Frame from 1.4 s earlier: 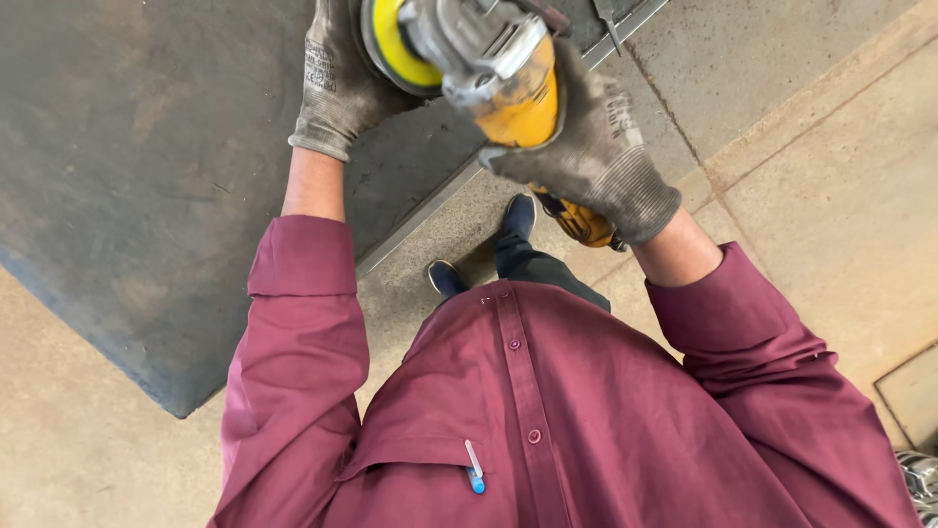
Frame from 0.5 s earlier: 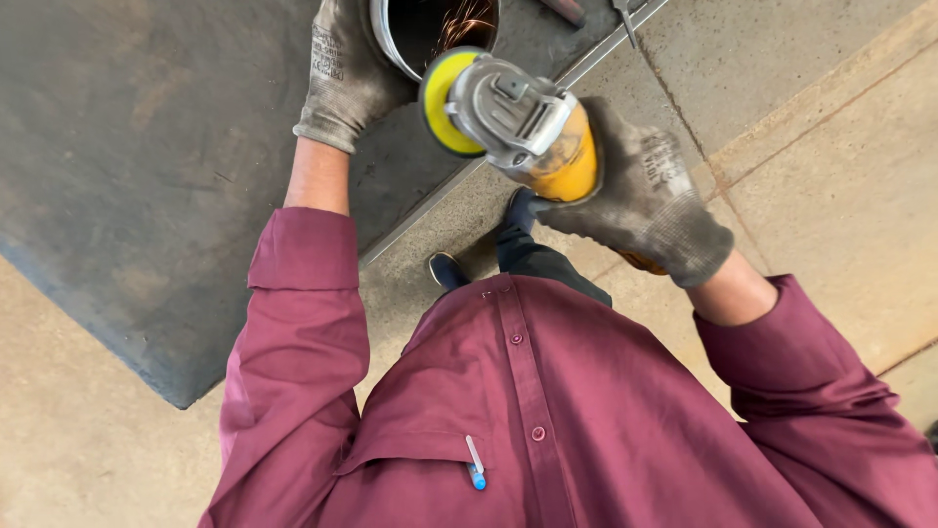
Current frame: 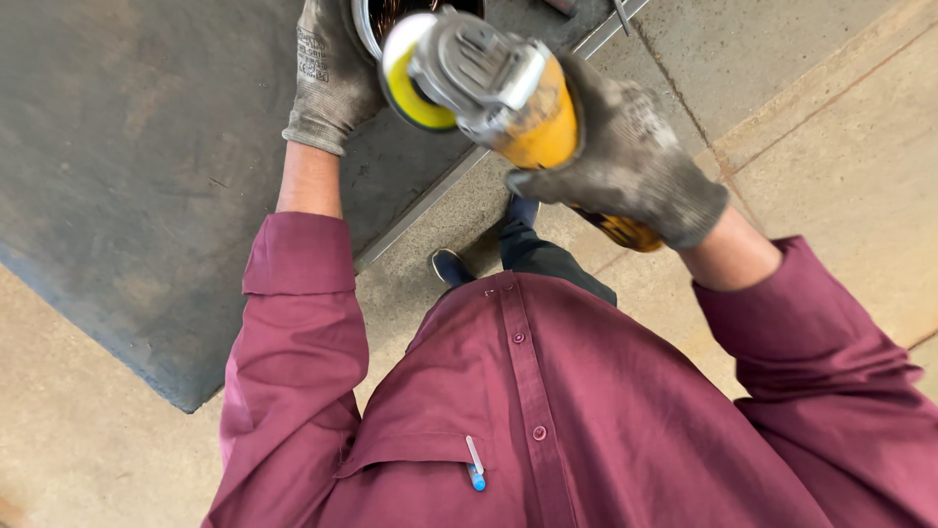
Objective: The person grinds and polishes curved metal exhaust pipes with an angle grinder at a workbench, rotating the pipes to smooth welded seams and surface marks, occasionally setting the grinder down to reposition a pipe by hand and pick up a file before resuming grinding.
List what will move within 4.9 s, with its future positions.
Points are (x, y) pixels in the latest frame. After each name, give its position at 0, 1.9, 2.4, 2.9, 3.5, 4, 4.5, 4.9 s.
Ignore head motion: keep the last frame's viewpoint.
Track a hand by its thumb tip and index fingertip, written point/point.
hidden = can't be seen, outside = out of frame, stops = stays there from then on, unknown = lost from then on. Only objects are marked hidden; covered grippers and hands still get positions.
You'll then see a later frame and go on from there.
yellow angle grinder: (531, 120) (664, 82) (615, 77) (645, 51) (644, 44) (603, 122) (608, 87) (570, 43)
curved steel exhaust pipe: (388, 18) (448, 32) (434, 35) (437, 20) (444, 9) (435, 13) (417, 7) (401, 17)
left hand: (416, 50)/outside (447, 71)/(405, 7) (444, 71)/(405, 5) (438, 65)/outside (446, 69)/outside (440, 74)/outside (445, 71)/outside (436, 70)/outside
right hand: (513, 189)/(530, 75) (622, 131)/(688, 21) (591, 125)/(639, 15) (621, 72)/outside (617, 100)/outside (573, 179)/(622, 85) (567, 147)/(623, 44) (532, 120)/outside

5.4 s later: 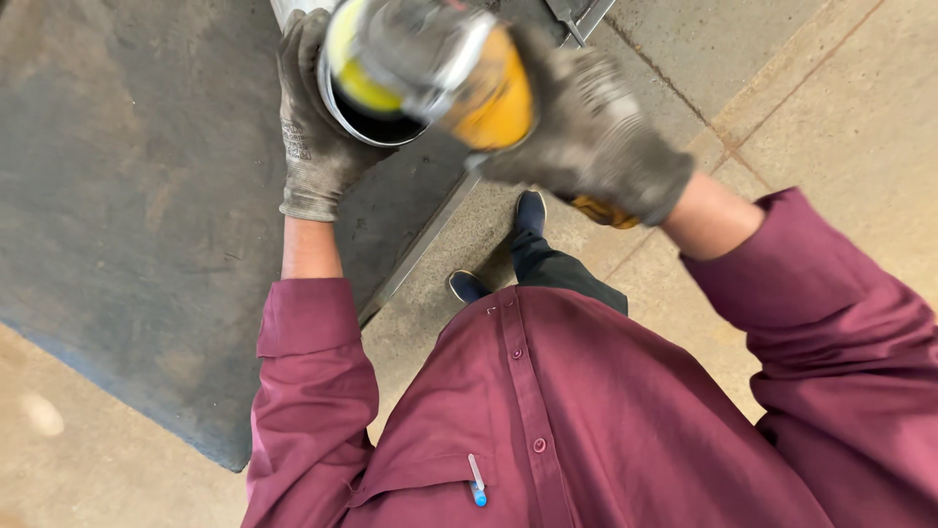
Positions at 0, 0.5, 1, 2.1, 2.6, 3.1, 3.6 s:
yellow angle grinder: (484, 95) (545, 178) (532, 175) (411, 175) (247, 279) (118, 261) (125, 259)
curved steel exhaust pipe: (352, 95) (369, 70) (366, 86) (346, 65) stops
red-handled deburring tool: hidden (488, 29) (488, 29) (488, 29) (488, 29) (488, 29) (458, 32)
left hand: (410, 122)/(315, 25) (409, 123)/(314, 27) (407, 123)/(309, 35) (474, 282)/(446, 264) (347, 328)/(283, 288) (199, 284)/(104, 282) (194, 284)/(85, 295)
right hand: (479, 171)/(492, 26) (525, 239)/(521, 133) (511, 224)/(509, 130) (419, 174)/(422, 93) (276, 254)/(268, 230) (498, 225)/(484, 192) (467, 58)/(474, 4)

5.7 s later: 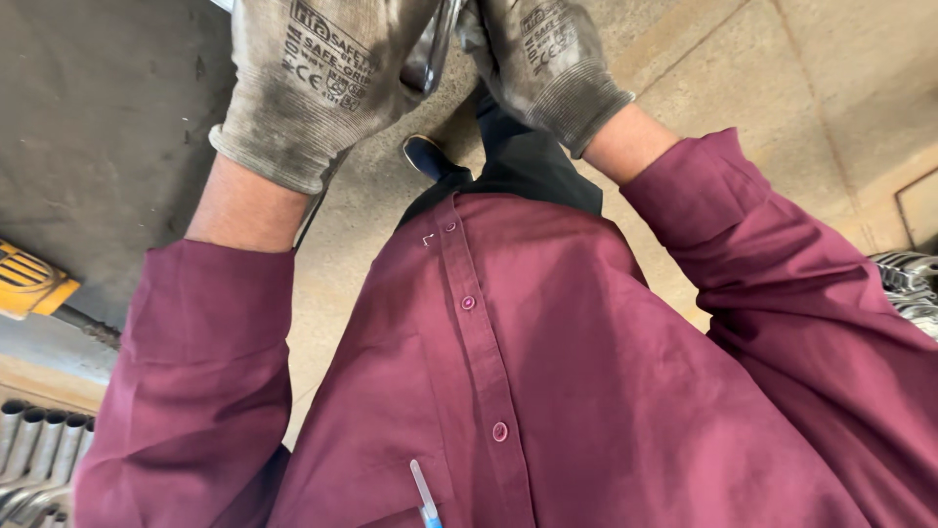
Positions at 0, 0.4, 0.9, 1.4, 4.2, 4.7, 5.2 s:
curved steel exhaust pipe: hidden (429, 46) (416, 34) (406, 9) outside hidden hidden
red-handled deburring tool: hidden hidden (512, 189) (520, 148) (500, 43) outside outside
right hand: (474, 32)/(477, 10) (458, 72)/(467, 57) (450, 96)/(460, 143) (451, 30)/(467, 70) outside (420, 20)/outside outside

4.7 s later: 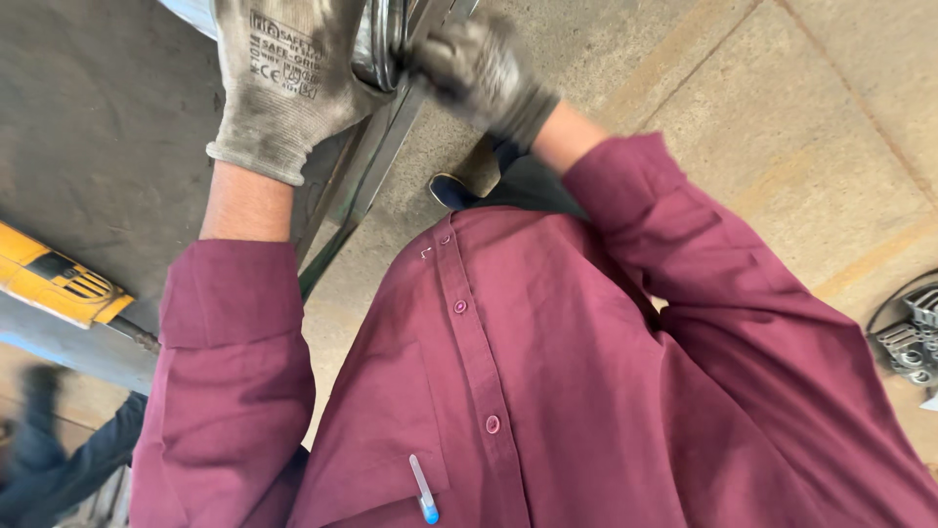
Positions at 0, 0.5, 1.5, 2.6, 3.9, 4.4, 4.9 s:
red-handled deburring tool: (452, 39) (438, 7) hidden outside stops
right hand: (418, 74)/(416, 54) (405, 3)/outside outside (341, 223)/(322, 199) outside outside outside

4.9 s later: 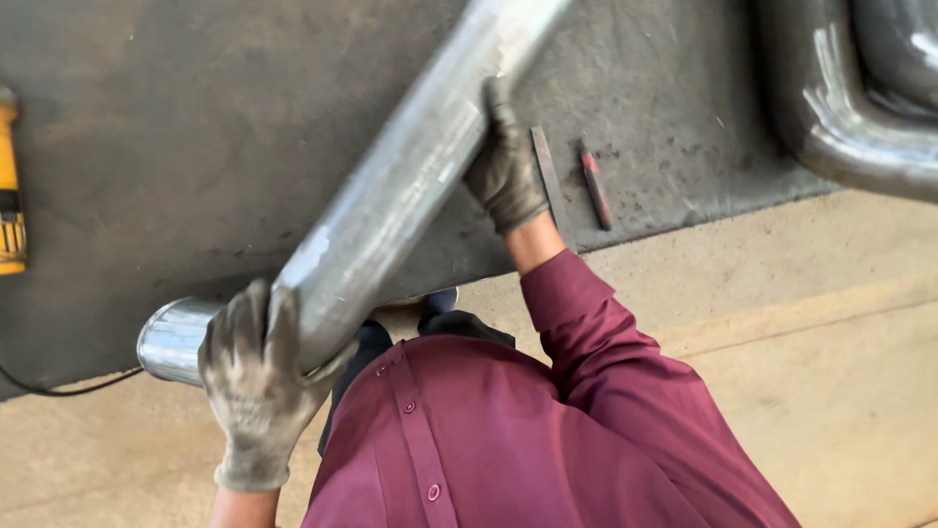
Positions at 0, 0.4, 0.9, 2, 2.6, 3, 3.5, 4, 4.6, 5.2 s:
yellow angle grinder: (7, 176) (7, 176) (7, 176) (7, 176) (7, 176) (7, 176) (19, 256) (29, 330) (243, 413) (611, 363)
curved steel exhaust pipe: (425, 147) (447, 160) (442, 170) (352, 232) (280, 235) (271, 265) (281, 260) stops
left hand: (354, 340)/(285, 286) (346, 373)/(269, 328) (340, 370)/(263, 327) (85, 428)/(49, 402) (144, 391)/(191, 361) (135, 396)/(178, 358) unknown
right hand: (495, 88)/(462, 77) (561, 19)/(519, 9) (437, 197)/(453, 165) (415, 185)/(414, 164) (353, 227)/(337, 168) (364, 252)/(306, 225) (470, 206)/(469, 171) (490, 272)/(488, 252) (298, 428)/(269, 360) (483, 436)/(553, 368)

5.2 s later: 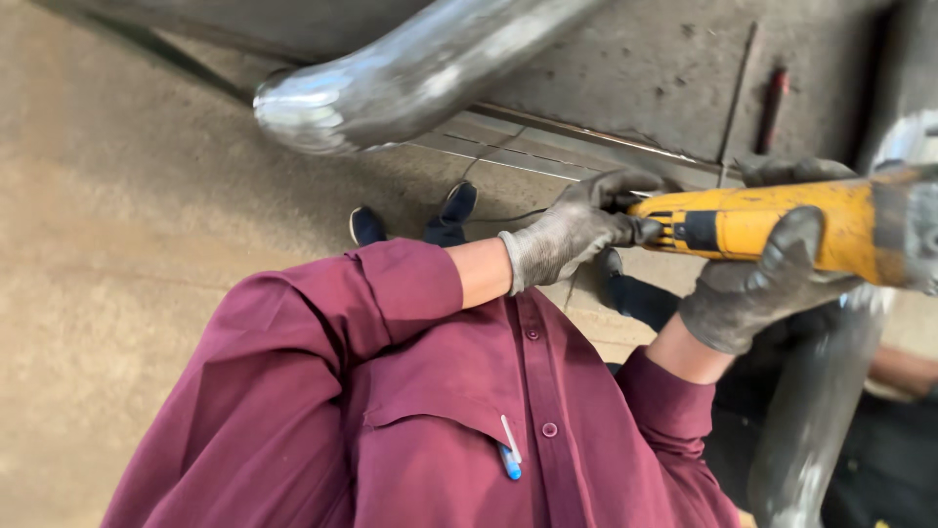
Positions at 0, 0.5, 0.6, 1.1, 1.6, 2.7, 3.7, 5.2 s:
yellow angle grinder: (813, 227) (767, 132) (750, 109) (659, 61) (647, 62) (732, 79) (658, 41) (602, 133)
curved steel exhaust pipe: (469, 44) (469, 44) (469, 44) (464, 44) (459, 48) (479, 34) (473, 22) (434, 73)
left hand: (653, 231)/(660, 187) (634, 194)/(624, 163) (621, 198)/(619, 150) (423, 155)/(372, 23) (413, 152)/(370, 28) (420, 145)/(376, 15) (420, 144)/(387, 6) (403, 154)/(338, 61)
right hand: (791, 206)/(870, 170) (750, 106)/(819, 77) (730, 90)/(794, 53) (635, 85)/(694, 17) (622, 80)/(650, 33) (691, 12)/(700, 12) (669, 66)/(723, 5) (567, 149)/(590, 96)

